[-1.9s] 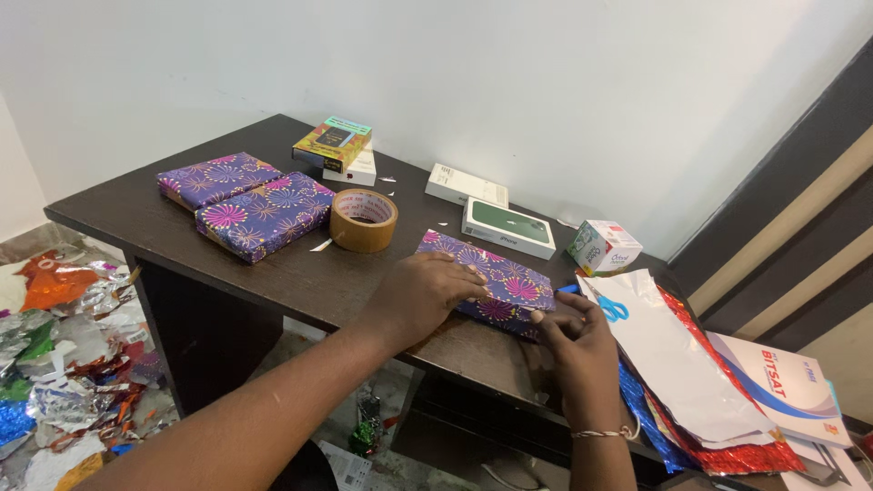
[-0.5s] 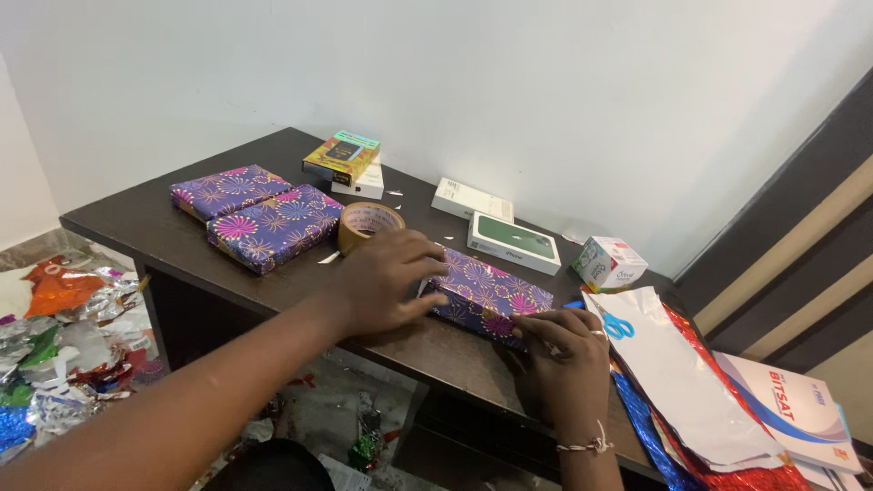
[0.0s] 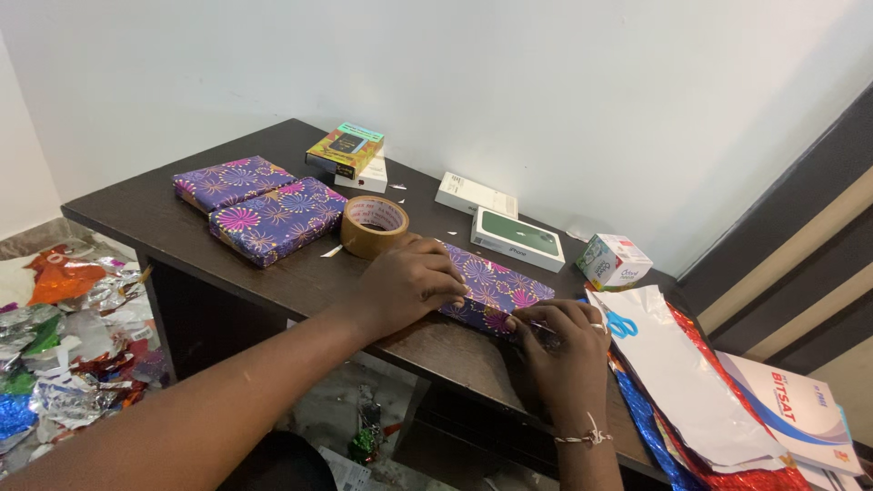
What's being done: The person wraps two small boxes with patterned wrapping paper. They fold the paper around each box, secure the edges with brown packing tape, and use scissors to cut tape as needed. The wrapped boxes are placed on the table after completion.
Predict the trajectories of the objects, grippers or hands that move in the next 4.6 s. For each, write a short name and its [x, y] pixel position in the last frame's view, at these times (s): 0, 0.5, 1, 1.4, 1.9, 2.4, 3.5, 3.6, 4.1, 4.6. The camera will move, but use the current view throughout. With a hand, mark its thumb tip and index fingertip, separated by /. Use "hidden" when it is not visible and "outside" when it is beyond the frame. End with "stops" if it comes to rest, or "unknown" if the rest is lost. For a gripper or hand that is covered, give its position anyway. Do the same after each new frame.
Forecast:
brown packing tape roll: [374, 226] [374, 226] [374, 226] [374, 226] [379, 236] [571, 262] [551, 271] stops
box partly wrapped in purple fireworks paper: [491, 289] [483, 283] [476, 283] [459, 284] [497, 305] [484, 293] [477, 284] stops
left hand: [458, 305]/[462, 296] [483, 327]/[501, 306] [521, 236]/[530, 236] [519, 251]/[538, 257] [526, 281]/[516, 267] [537, 283]/[516, 239] [541, 316]/[534, 289] [540, 317]/[535, 292] stops
right hand: [511, 327]/[519, 320] [515, 328]/[520, 320] [517, 332]/[522, 323] [498, 239]/[494, 220] [402, 245]/[399, 239] [576, 297]/[586, 283] [565, 305]/[557, 291] [560, 301]/[558, 288] [558, 302]/[555, 288] [560, 300]/[550, 289]

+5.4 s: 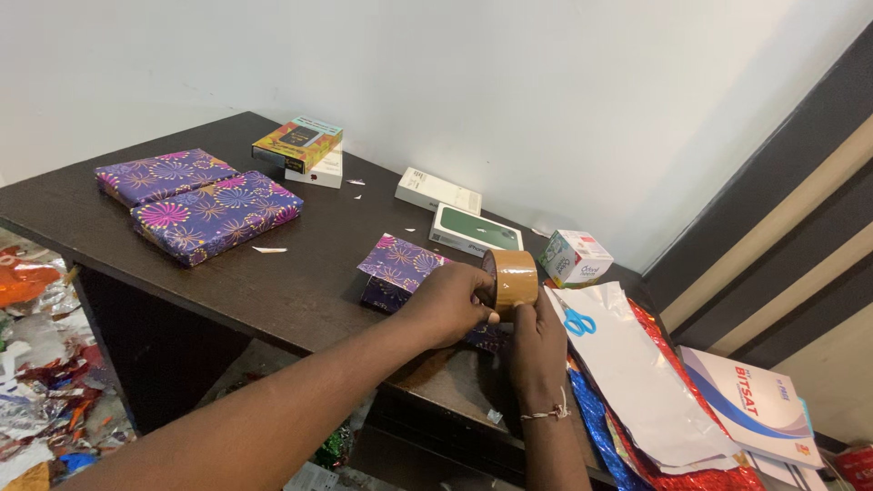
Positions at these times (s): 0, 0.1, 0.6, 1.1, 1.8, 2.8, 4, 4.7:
left hand: [494, 321]/[493, 299] [494, 320]/[494, 301] [494, 321]/[494, 301] [494, 320]/[495, 305] [496, 320]/[496, 302] [499, 325]/[499, 306] [504, 308]/[494, 294] [502, 304]/[494, 289]
right hand: [523, 303]/[510, 285] [522, 302]/[512, 284] [521, 310]/[511, 294] [504, 325]/[511, 301] [536, 297]/[507, 301] [537, 303]/[507, 300] [533, 306]/[531, 293] [532, 285]/[536, 281]

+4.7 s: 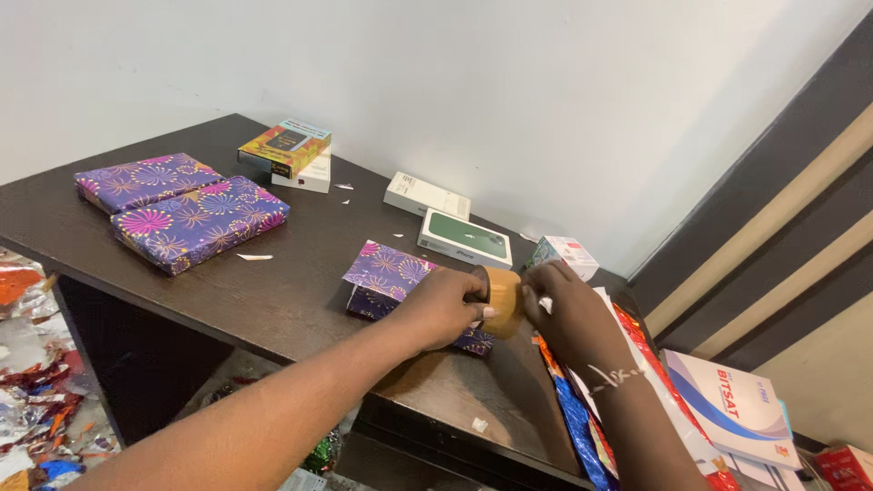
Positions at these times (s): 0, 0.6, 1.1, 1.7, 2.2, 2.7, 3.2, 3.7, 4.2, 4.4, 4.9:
left hand: [494, 313]/[486, 297] [495, 323]/[488, 307] [493, 326]/[488, 308] [496, 328]/[492, 310] [495, 319]/[486, 307] [494, 312]/[486, 304] [494, 300]/[484, 284] [489, 316]/[494, 283] stops
right hand: [524, 294]/[528, 290] [521, 310]/[504, 310] [510, 318]/[500, 312] [498, 327]/[493, 296] [522, 325]/[526, 307] [511, 309]/[522, 308] [504, 315]/[524, 301] [501, 308]/[508, 282] [505, 301]/[501, 280] [502, 300]/[505, 294] [501, 303]/[511, 292]

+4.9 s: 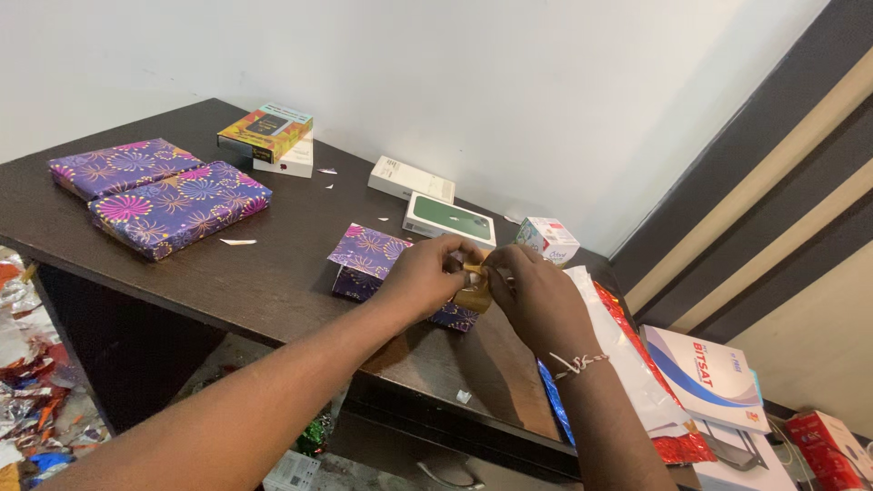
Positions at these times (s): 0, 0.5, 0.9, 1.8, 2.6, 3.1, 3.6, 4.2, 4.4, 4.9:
blue-handled scissors: [544, 302] [544, 302] [543, 303] [545, 286] [531, 298] [518, 290] [510, 286] [541, 289] [550, 294] [550, 304]
left hand: [477, 278]/[477, 256] [476, 266]/[472, 266] [474, 260]/[474, 266] stops
right hand: [486, 278]/[496, 267] [559, 273]/[557, 271] [551, 301]/[557, 300] [555, 288]/[547, 293] [531, 325]/[547, 305] [527, 318]/[541, 313] [518, 314]/[535, 316] [537, 302]/[539, 306] [551, 315]/[566, 311] [560, 313]/[569, 315]

